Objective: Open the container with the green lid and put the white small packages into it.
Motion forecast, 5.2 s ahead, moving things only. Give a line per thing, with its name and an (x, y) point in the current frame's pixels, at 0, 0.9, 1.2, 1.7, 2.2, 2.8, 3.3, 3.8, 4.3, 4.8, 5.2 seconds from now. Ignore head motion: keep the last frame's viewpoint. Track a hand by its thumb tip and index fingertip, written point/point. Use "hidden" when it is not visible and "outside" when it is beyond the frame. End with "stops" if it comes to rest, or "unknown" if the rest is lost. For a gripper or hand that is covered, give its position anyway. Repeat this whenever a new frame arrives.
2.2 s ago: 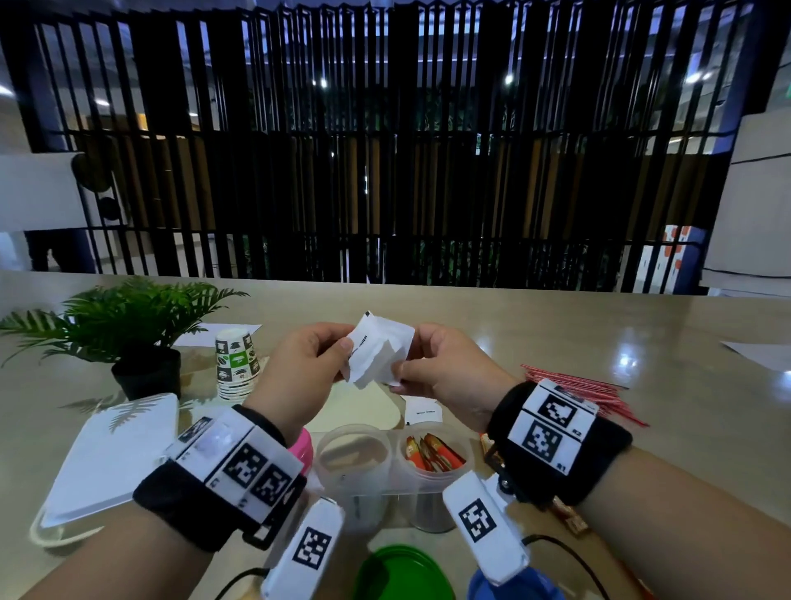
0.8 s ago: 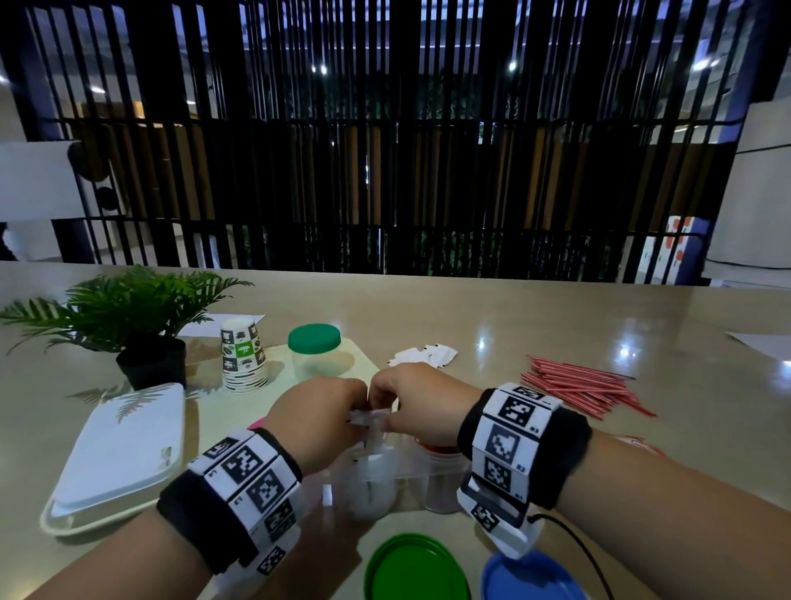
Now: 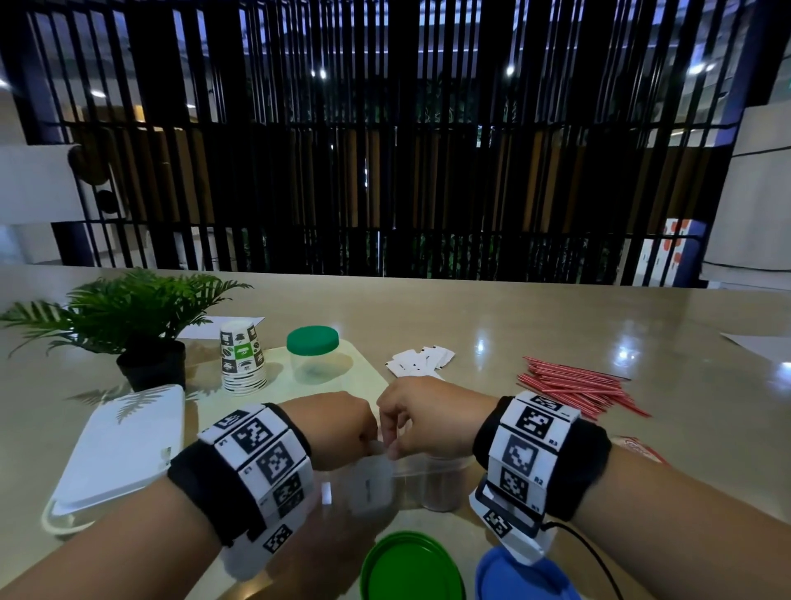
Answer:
bunch of white sugar packets: (415, 364) (415, 364) (415, 364) (415, 364) (415, 364) (415, 364) (417, 375) (418, 350) (418, 387) (422, 331) (400, 327)
left hand: (377, 438)/(363, 447) (376, 437)/(380, 445) (379, 434)/(382, 433) (382, 437)/(371, 443) (375, 465)/(385, 414) (340, 478)/(341, 429) (339, 479)/(345, 429) (343, 483)/(343, 424) (345, 482)/(343, 423) (368, 456)/(348, 395) (385, 330)/(400, 345)
right hand: (384, 455)/(389, 448) (385, 454)/(371, 396) (385, 455)/(371, 397) (386, 454)/(373, 400) (384, 418)/(377, 389) (427, 376)/(442, 372) (437, 391)/(445, 384) (427, 361)/(435, 356) (423, 410)/(422, 389) (423, 350)/(434, 335) (397, 351)/(397, 335)

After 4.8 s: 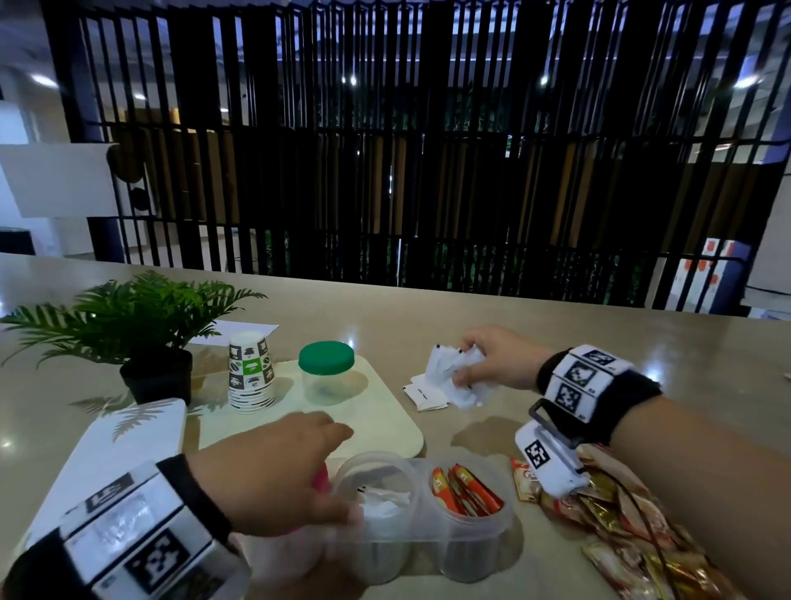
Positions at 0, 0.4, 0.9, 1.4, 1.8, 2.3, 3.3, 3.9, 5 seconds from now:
bunch of white sugar packets: (455, 374) (433, 393) (442, 395) (432, 413) (428, 389) (410, 401) (388, 453) (373, 476) (380, 497)
left hand: (381, 516)/(361, 430) (408, 365)/(424, 383) (412, 374)/(407, 383) (423, 418)/(412, 415) (395, 362)/(406, 342) (429, 426)/(435, 403) (390, 557)/(385, 497) (364, 545)/(373, 492) (386, 555)/(386, 473)
right hand: (447, 380)/(460, 364) (420, 390)/(422, 371) (465, 373)/(462, 365) (427, 406)/(422, 361) (418, 384)/(412, 362) (402, 402)/(419, 384) (389, 445)/(405, 446) (381, 447)/(381, 448) (387, 481)/(386, 474)

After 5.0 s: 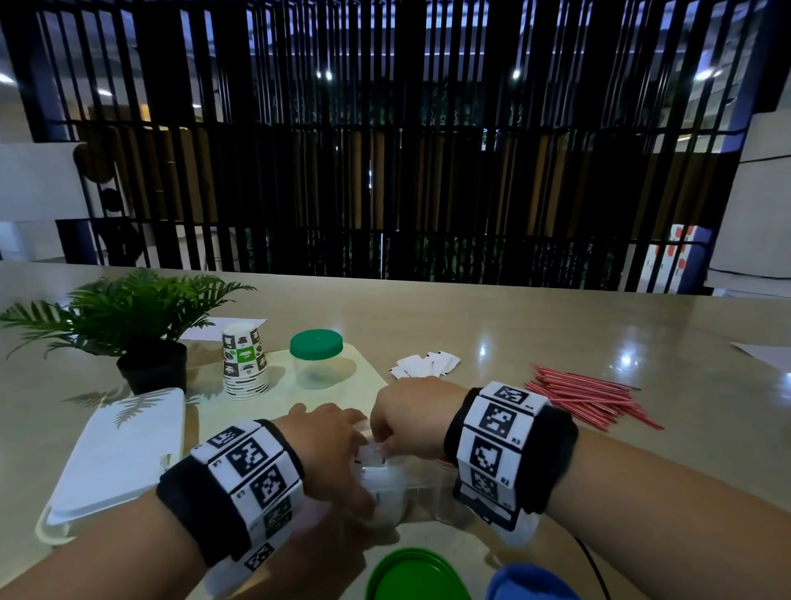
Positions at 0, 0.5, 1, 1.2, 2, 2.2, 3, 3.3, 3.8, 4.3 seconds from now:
white sugar packet: hidden hidden hidden hidden hidden hidden (412, 366) (411, 370) (434, 386) (439, 401)
bunch of white sugar packets: (426, 365) (426, 365) (426, 365) (426, 365) (426, 365) (426, 365) (415, 367) (412, 371) (443, 390) (451, 407)
left hand: (381, 505)/(378, 440) (375, 492)/(376, 427) (384, 494)/(373, 445) (376, 494)/(373, 422) (383, 495)/(378, 450) (369, 496)/(373, 404) (317, 448)/(336, 410) (338, 425)/(336, 418) (314, 450)/(331, 417) (318, 483)/(341, 413)
right hand: (379, 443)/(378, 439) (392, 440)/(387, 446) (381, 429)/(380, 442) (391, 428)/(375, 442) (400, 435)/(388, 448) (434, 349)/(437, 355) (409, 374)/(435, 346) (393, 371)/(414, 343) (433, 393)/(432, 378) (441, 412)/(436, 393)

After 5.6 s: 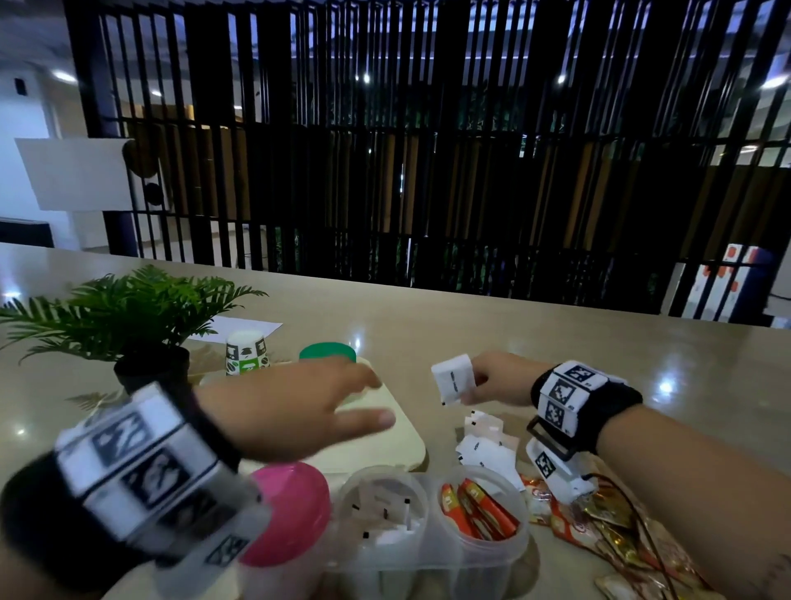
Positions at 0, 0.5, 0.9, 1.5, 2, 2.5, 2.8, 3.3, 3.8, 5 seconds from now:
white sugar packet: (454, 379) (411, 412) (382, 428) (400, 427) (414, 431) (409, 441) (400, 474) (383, 497) (381, 503) (371, 521)
white sugar packet: (484, 429) (484, 429) (474, 453) (448, 433) (430, 445) (414, 452) (399, 488) (380, 509) (379, 510) (374, 521)
left hand: (410, 423)/(392, 383) (410, 386)/(417, 391) (380, 404)/(386, 407) (401, 404)/(403, 405) (401, 428)/(415, 377) (402, 550)/(397, 486) (366, 570)/(390, 494) (365, 557)/(389, 487) (358, 559)/(374, 487) (296, 561)/(337, 442)
right hand: (461, 398)/(459, 396) (470, 453)/(457, 429) (476, 467)/(470, 438) (438, 401)/(448, 394) (413, 421)/(414, 393) (415, 421)/(421, 427) (400, 442)/(406, 440) (389, 477)/(402, 477) (393, 487)/(399, 468) (349, 505)/(347, 433)

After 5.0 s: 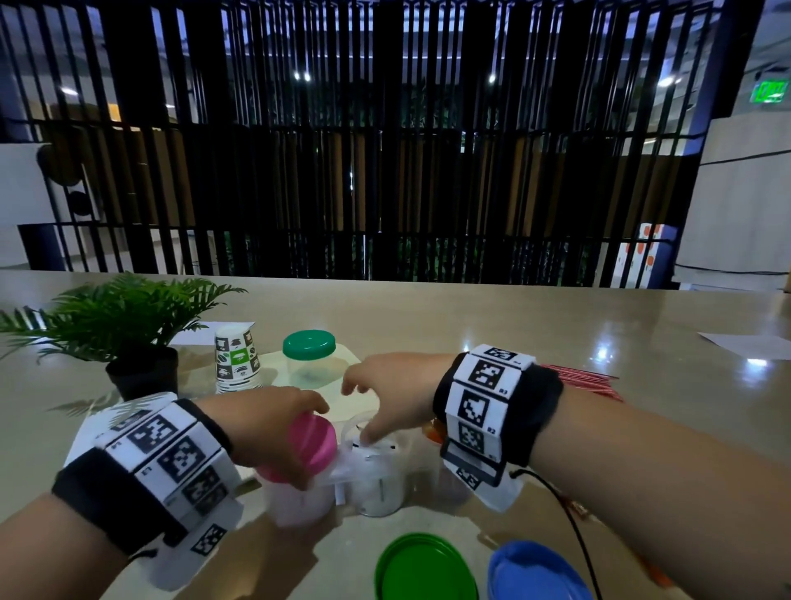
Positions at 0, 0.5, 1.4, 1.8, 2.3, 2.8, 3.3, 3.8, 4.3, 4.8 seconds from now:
pink round lid: (304, 447) (302, 448) (300, 451) (287, 449) (287, 545) (323, 566) stops
left hand: (318, 489)/(336, 402) (329, 479)/(324, 409) (315, 488)/(338, 420) (332, 428)/(307, 413) outside/(284, 523) outside/(302, 555) (341, 505)/(307, 481) (328, 492)/(337, 412) stops
right hand: (356, 439)/(345, 391) (356, 480)/(338, 423) (356, 483)/(334, 427) (354, 482)/(335, 423) (354, 485)/(335, 423) (353, 483)/(336, 422) (354, 482)/(338, 423) (355, 482)/(334, 417) (453, 355)/(450, 358) (449, 415)/(430, 372)

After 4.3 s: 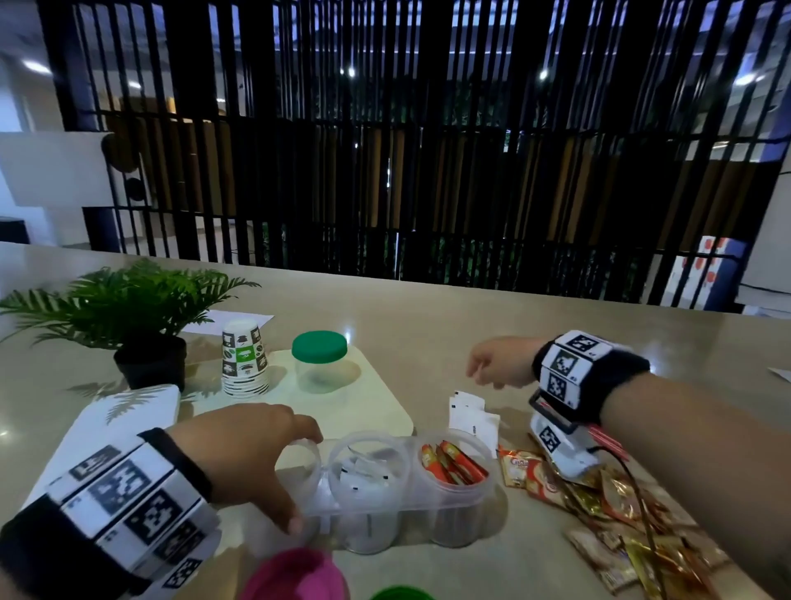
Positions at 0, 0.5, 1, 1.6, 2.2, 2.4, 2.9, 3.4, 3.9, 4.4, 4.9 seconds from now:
bunch of white sugar packets: (473, 421) (467, 418) (469, 420) (445, 356) (307, 387) (301, 391) (320, 404) (318, 422) (270, 463) (274, 479) (281, 483)
left hand: (304, 526)/(332, 432) (304, 526)/(332, 431) (305, 532)/(332, 432) (348, 465)/(327, 403) (315, 433)/(315, 355) (298, 434)/(300, 349) (269, 416)/(284, 430) (287, 469)/(277, 476) (252, 518)/(276, 488) (260, 512)/(269, 468) (283, 499)/(281, 462)
right hand: (472, 375)/(469, 376) (464, 439)/(447, 387) (466, 432)/(458, 408) (437, 355)/(438, 344) (285, 400)/(281, 377) (275, 414)/(279, 369) (319, 413)/(317, 377) (314, 427)/(318, 393) (280, 456)/(262, 425) (285, 468)/(277, 453) (282, 458)/(286, 454)

